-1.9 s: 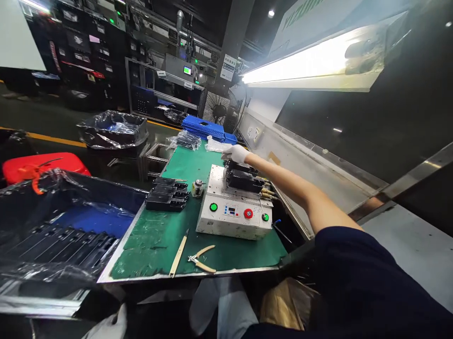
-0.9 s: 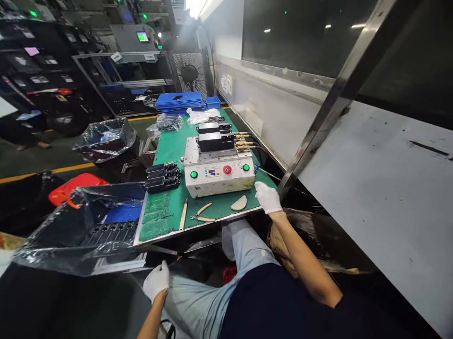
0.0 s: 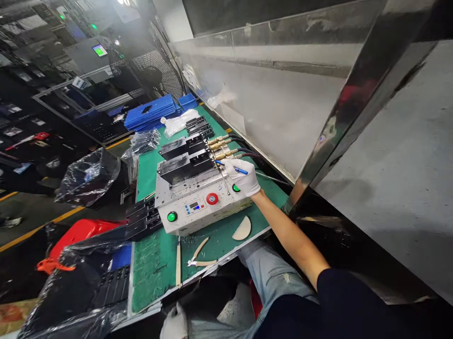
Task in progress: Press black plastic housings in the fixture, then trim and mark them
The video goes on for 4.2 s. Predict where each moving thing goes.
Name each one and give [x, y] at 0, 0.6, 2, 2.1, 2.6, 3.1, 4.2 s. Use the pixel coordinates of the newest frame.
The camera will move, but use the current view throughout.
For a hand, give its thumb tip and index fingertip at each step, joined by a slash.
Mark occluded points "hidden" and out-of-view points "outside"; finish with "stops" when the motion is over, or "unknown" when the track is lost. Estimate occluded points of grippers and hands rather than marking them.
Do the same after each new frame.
blue marker pen: [234, 168] [231, 167] [223, 168] [219, 170] [210, 172] [167, 205] [161, 196]
right hand: [226, 164]/[219, 163] [225, 163]/[219, 160] [215, 165]/[207, 162] [211, 167]/[204, 164] [202, 168]/[195, 162] [156, 209]/[144, 205] [148, 200]/[148, 200]

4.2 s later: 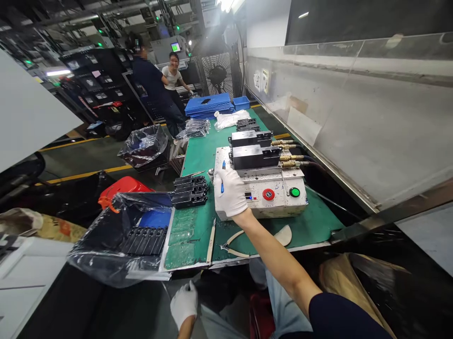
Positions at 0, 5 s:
blue marker pen: [223, 177] [349, 306]
left hand: [191, 281]/[192, 290] [176, 269]/[179, 255]
right hand: [217, 177]/[214, 177] [355, 327]/[321, 313]

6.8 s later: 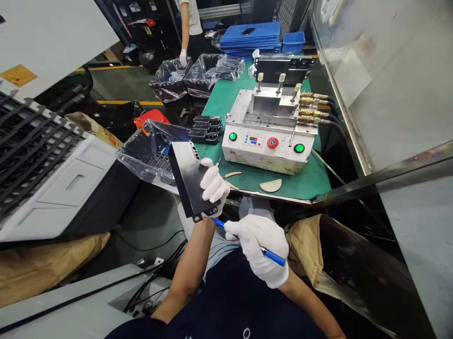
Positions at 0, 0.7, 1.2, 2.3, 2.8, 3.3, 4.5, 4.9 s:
blue marker pen: [249, 242] [271, 226] [273, 183] [313, 190] [299, 213] [298, 212] [234, 232] [279, 225]
black plastic housing: [192, 180] [189, 215] [187, 231] [194, 180] [193, 168] stops
black plastic housing: [282, 71] [282, 71] [282, 71] [282, 71] [282, 71] hidden [202, 160] [209, 185]
right hand: [241, 228]/[224, 230] [251, 217]/[243, 211] [263, 168]/[246, 181] [303, 175]/[283, 184] [296, 203]/[281, 211] [293, 202]/[280, 206] [222, 221]/[213, 217] [246, 205]/[238, 201]

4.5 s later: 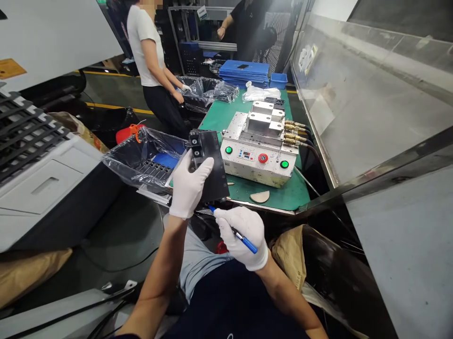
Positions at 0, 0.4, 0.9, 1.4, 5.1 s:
blue marker pen: [234, 230] [274, 216] [255, 174] [258, 187] [214, 258]
black plastic housing: [209, 166] [212, 188] [217, 190] [226, 192] hidden
left hand: [213, 156]/[210, 149] [217, 178]/[208, 160] [226, 199]/[215, 177] [231, 199]/[219, 174] unknown
right hand: [222, 221]/[215, 216] [248, 202]/[242, 198] [230, 167]/[226, 172] [238, 179]/[232, 183] [202, 249]/[197, 242]

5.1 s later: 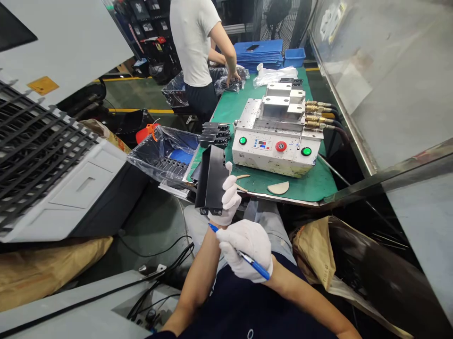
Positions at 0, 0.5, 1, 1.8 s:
blue marker pen: [239, 251] [356, 146] [333, 155] [315, 161]
black plastic housing: hidden [225, 207] [229, 212] [235, 219]
right hand: [226, 242]/[220, 235] [349, 140]/[338, 145] [330, 153]/[324, 157] [316, 163]/[313, 163]

